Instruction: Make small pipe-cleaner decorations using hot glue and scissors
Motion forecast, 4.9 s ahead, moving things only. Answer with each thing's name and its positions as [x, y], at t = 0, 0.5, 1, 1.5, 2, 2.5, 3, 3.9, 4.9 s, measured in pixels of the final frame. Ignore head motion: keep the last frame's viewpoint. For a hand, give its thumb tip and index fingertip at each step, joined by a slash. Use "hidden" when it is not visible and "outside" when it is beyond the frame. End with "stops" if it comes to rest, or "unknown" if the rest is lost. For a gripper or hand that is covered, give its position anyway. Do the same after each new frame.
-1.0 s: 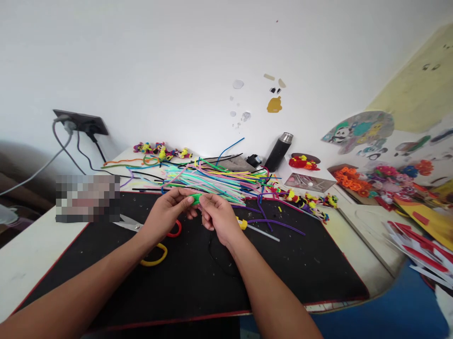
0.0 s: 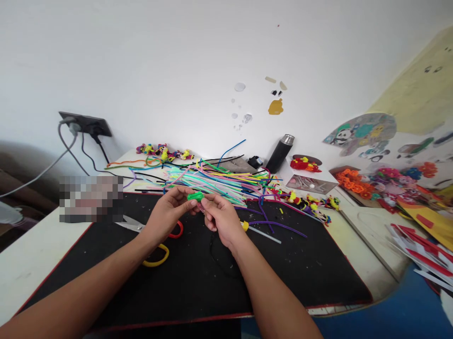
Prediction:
folded green pipe-cleaner piece: [196, 197] [196, 199] [198, 198] [200, 201] [199, 204] [202, 203] [204, 205] [206, 205] [202, 203]
left hand: [200, 201]/[193, 195] [202, 204]/[193, 196] [199, 199]/[191, 198] [199, 199]/[196, 199] [205, 209]/[198, 204] [202, 207]/[197, 207] [205, 207]/[200, 209] [209, 207]/[201, 208] [203, 203]/[196, 201]
right hand: [201, 198]/[202, 199] [202, 197]/[203, 199] [205, 195]/[204, 200] [204, 196]/[202, 200] [204, 195]/[202, 203] [206, 195]/[203, 206] [205, 195]/[207, 206] [207, 193]/[210, 206] [207, 194]/[206, 202]

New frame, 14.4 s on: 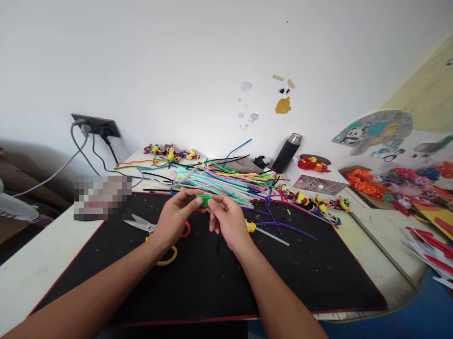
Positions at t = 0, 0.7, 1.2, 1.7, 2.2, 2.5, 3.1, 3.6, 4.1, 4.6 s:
folded green pipe-cleaner piece: [205, 200] [206, 202] [205, 204] [200, 196] [197, 194] [196, 193] [196, 194] [203, 202] [204, 204] [210, 205]
left hand: [204, 199]/[203, 194] [206, 202]/[205, 198] [208, 203]/[207, 199] [203, 197]/[202, 188] [200, 195]/[199, 188] [201, 195]/[198, 185] [198, 193]/[194, 188] [210, 207]/[200, 198] [210, 207]/[206, 202] [211, 207]/[206, 203]
right hand: [208, 198]/[208, 201] [211, 197]/[209, 203] [209, 198]/[209, 202] [218, 192]/[211, 199] [216, 193]/[209, 200] [214, 194]/[208, 201] stops

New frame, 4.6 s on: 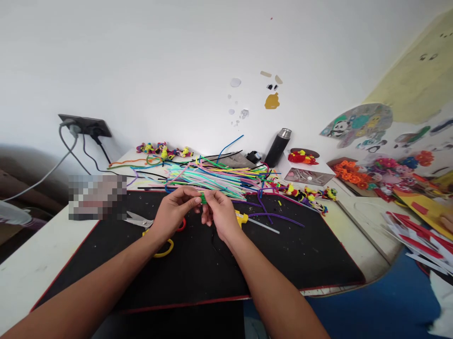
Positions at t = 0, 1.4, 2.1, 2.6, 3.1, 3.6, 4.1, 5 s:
folded green pipe-cleaner piece: [203, 199] [199, 196] [199, 217] [196, 214] stops
left hand: [203, 200]/[200, 197] [202, 195]/[201, 192] [202, 211]/[200, 214] [202, 221]/[205, 209] [192, 219]/[201, 214] [195, 215]/[199, 205] [225, 183]/[226, 182] [220, 160]/[218, 164]
right hand: [205, 189]/[205, 199] [204, 190]/[204, 197] [220, 181]/[214, 188] [216, 182]/[210, 191] [207, 186]/[201, 198] [201, 190]/[195, 202] [199, 197]/[196, 204] [195, 199]/[191, 206]

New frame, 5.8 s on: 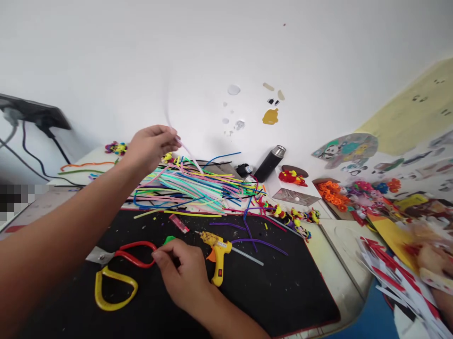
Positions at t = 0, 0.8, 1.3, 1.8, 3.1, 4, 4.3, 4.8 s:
pale pink pipe cleaner: [172, 130] [150, 212] [146, 210] [135, 207] [175, 194] [176, 198] [178, 200] [179, 202]
left hand: [175, 131]/[169, 134] [162, 229]/[158, 230] [156, 223]/[155, 222] [128, 200]/[131, 202] [185, 191]/[181, 193] [185, 195]/[183, 196] [189, 198]/[186, 200] [191, 199]/[187, 204]
right hand: [153, 253]/[149, 260] [159, 254]/[153, 263] [165, 254]/[158, 255] [172, 243]/[166, 258] [203, 201]/[201, 205] [203, 201]/[202, 204] [207, 199]/[206, 203] [207, 199]/[206, 202]

